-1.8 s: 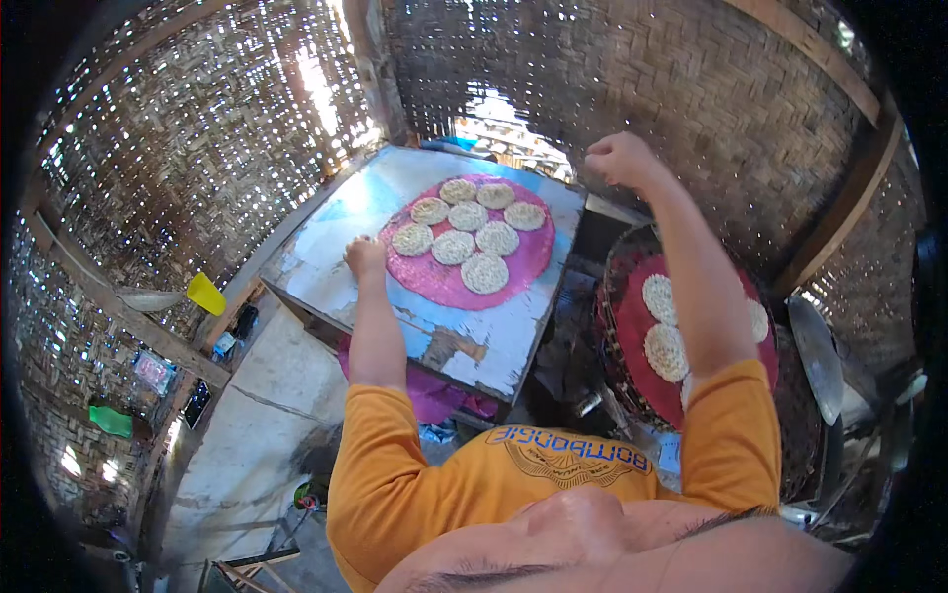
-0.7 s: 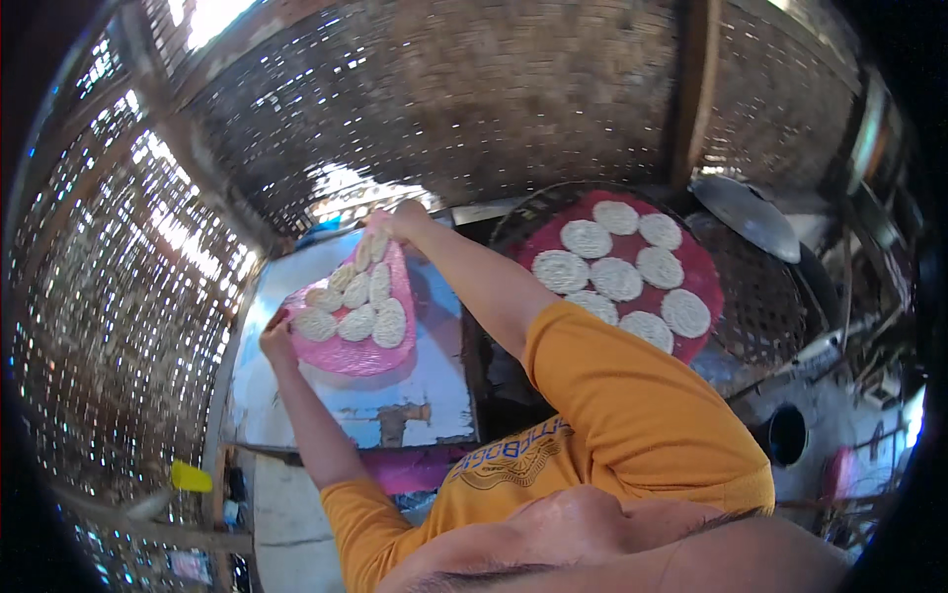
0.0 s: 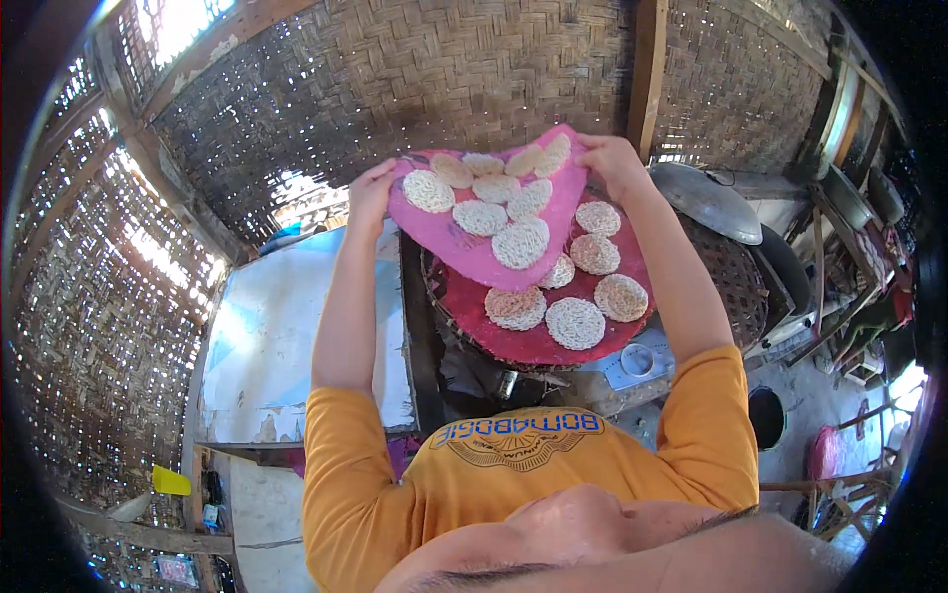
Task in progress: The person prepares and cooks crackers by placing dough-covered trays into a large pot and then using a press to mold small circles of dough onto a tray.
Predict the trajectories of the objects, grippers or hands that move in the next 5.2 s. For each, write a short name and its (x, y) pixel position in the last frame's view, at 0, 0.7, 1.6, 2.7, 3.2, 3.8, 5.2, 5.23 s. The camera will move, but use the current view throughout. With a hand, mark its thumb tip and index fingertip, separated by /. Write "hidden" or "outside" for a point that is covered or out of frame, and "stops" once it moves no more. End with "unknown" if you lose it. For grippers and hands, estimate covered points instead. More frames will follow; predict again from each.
pink mesh mat with dough rounds: (492, 211) (516, 246) (522, 251) (545, 242) (573, 241) (824, 292) (842, 220) (840, 218)
bamboo tray with red mat and dough rounds: (545, 289) (545, 289) (579, 318) (582, 310) (597, 329) (797, 379) (831, 268) (830, 265)
left hand: (392, 173)/(396, 162) (422, 224)/(423, 216) (570, 418)/(574, 406) (383, 348)/(376, 331) (428, 190)/(439, 181) (783, 134)/(778, 135) (825, 178)/(826, 181) (824, 179)/(824, 181)
right hand: (573, 159)/(568, 139) (620, 238)/(618, 217) (655, 261)/(634, 270) (642, 117)/(632, 126) (719, 108)/(698, 112) unknown

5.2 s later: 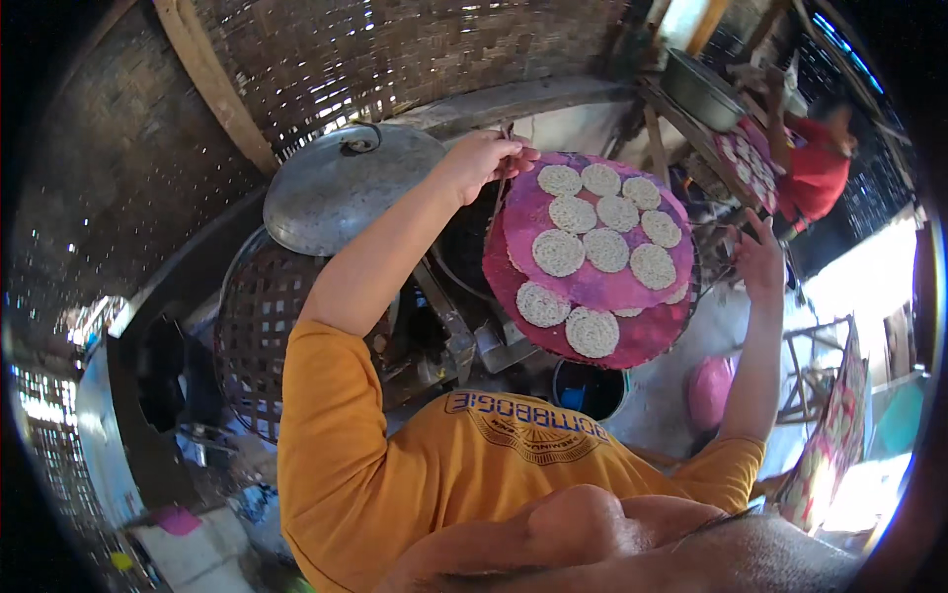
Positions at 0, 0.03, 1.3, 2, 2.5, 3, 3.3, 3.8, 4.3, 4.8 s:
pink mesh mat with dough rounds: (598, 231) (597, 221) (541, 192) (532, 192) (526, 194) (516, 219) (516, 219) (516, 219) (516, 219) hidden
bamboo tray with red mat and dough rounds: (585, 308) (586, 299) (553, 255) (560, 254) (557, 255) (553, 263) (543, 276) (543, 276) (543, 276) hidden
large metal pot lid: (355, 187) (355, 187) (355, 187) (355, 187) (355, 187) (355, 187) (355, 187) (386, 190) (424, 149) (530, 203)
left hand: (517, 144)/(528, 146) (521, 142)/(532, 144) (553, 164)/(551, 164) (553, 172)/(554, 166) (540, 172)/(539, 167) (541, 250)/(540, 252) (535, 288)/(535, 292) (504, 419)/(502, 414) (492, 553)/(493, 551) (398, 465)/(398, 464)
right hand: (767, 223)/(747, 212) (760, 214)/(742, 204) (631, 109)/(619, 116) (616, 101)/(603, 105) (607, 99)/(596, 104) (590, 127)/(596, 130) (527, 94)/(525, 88) (390, 92)/(392, 105) (431, 74)/(429, 81) (548, 156)/(546, 156)

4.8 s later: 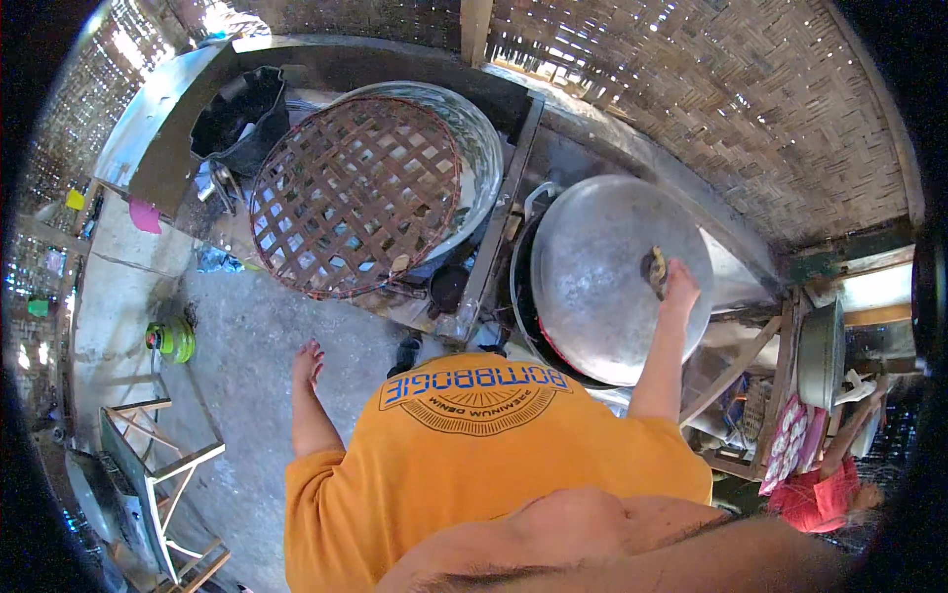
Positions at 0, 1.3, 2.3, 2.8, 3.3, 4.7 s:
large metal pot lid: (619, 279) (605, 295) (600, 289) (589, 299) stops
round bamboo lattice tray: (355, 197) (355, 197) (355, 197) (355, 197) (355, 197) (328, 205)
left hand: (313, 344)/(314, 343) (342, 393)/(339, 391) (347, 385)/(344, 382) (346, 413)/(342, 410) (276, 441)/(277, 438) (195, 366)/(197, 360)
right hand: (672, 261)/(670, 260) (659, 275)/(654, 272) (647, 264)/(643, 263) (661, 272)/(683, 270) (368, 365)/(367, 352) (263, 255)/(283, 245)

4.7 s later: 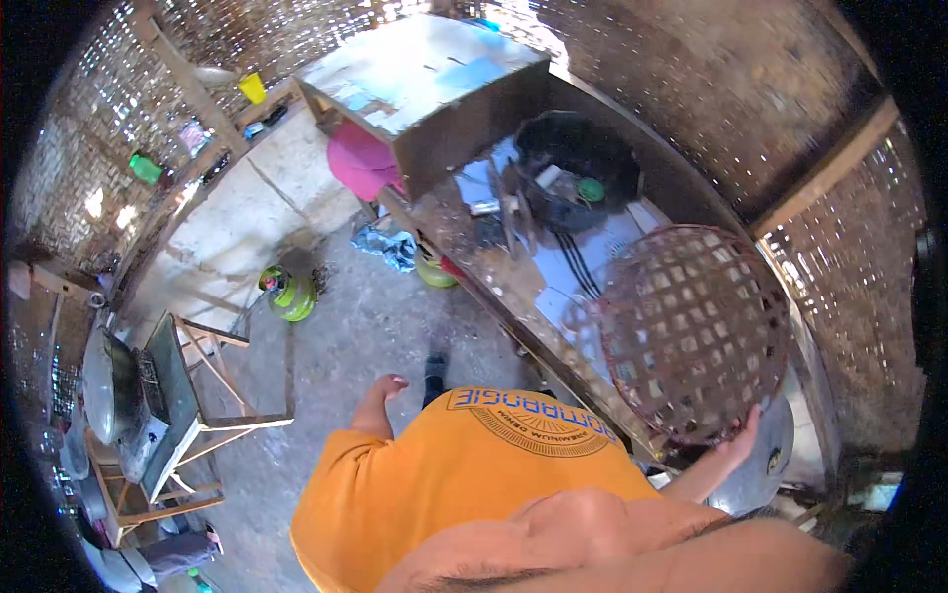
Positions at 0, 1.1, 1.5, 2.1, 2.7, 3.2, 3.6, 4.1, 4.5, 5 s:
round bamboo lattice tray: (693, 335) (559, 158) (570, 177) stops
wooden dough spatula: hidden (688, 363) (688, 363) (731, 343) (739, 335) (747, 311) hidden hidden hidden hidden
left hand: (406, 390)/(403, 381) (309, 316)/(307, 317) (353, 278)/(349, 275) (427, 271)/(417, 262) (434, 292)/(420, 283) (422, 251)/(404, 245) (356, 180)/(356, 181) (335, 144)/(338, 148) (339, 136)/(321, 143) (339, 136)/(337, 142)
right hand: (754, 406)/(749, 397) (579, 196)/(576, 192) (650, 256)/(659, 257) (743, 364)/(742, 358) (757, 331)/(755, 330) (727, 312)/(734, 294) (661, 305)/(672, 306) (640, 288)/(652, 307) (651, 306)/(657, 329) (654, 308)/(659, 329)

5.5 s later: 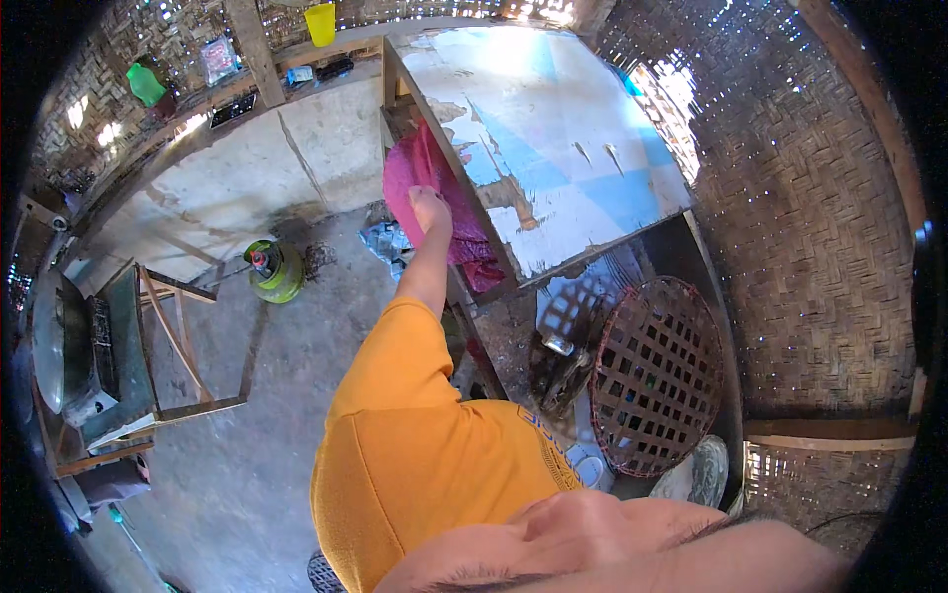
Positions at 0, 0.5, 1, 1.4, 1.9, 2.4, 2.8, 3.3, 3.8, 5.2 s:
empty pink mesh mat: (430, 185) (426, 185) (427, 182) (431, 193) (429, 181) (509, 124) (710, 368) (692, 388) (697, 390) (699, 385)
left hand: (430, 189)/(434, 188) (445, 192)/(440, 188) (398, 180)/(411, 169) (431, 167)/(424, 174) (414, 183)/(420, 175) (559, 201)/(564, 166) (677, 441)/(685, 424) (675, 405)/(683, 372) (671, 377)/(677, 350) (674, 376)/(683, 349)
right hand: (662, 526)/(659, 531) (666, 517)/(667, 521) (666, 514)/(670, 516) (662, 505)/(669, 505) (662, 501)/(670, 501) (727, 505)/(738, 504) (722, 440)/(742, 445) (698, 444)/(727, 437) (663, 441)/(679, 411) (722, 361)/(738, 354)

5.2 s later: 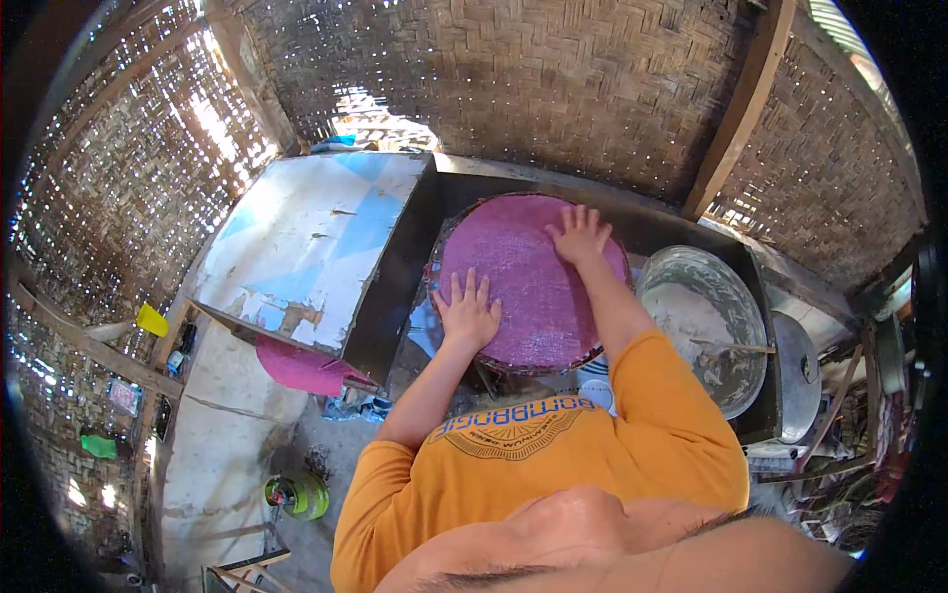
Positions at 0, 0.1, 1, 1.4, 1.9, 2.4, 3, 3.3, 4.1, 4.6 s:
empty pink mesh mat: (530, 280) (533, 290) (521, 302) (521, 302) (521, 302) (521, 302) (521, 302) (527, 290) stops
white plastic ring mold: (595, 396) (595, 396) (594, 407) (530, 349) (505, 346) stops
wooden-handled metal dough press: hidden hidden (467, 371) (426, 406) (415, 371) (507, 300) (572, 289) (619, 244) (549, 283) (530, 294)
right hand: (535, 237)/(547, 212) (518, 273)/(530, 239) (606, 427)/(600, 419) (558, 373)/(552, 368) (517, 390)/(494, 363) (561, 283)/(531, 321) (623, 296)/(593, 315) (671, 265)/(624, 279) (599, 282)/(570, 312) (567, 268)/(562, 312)

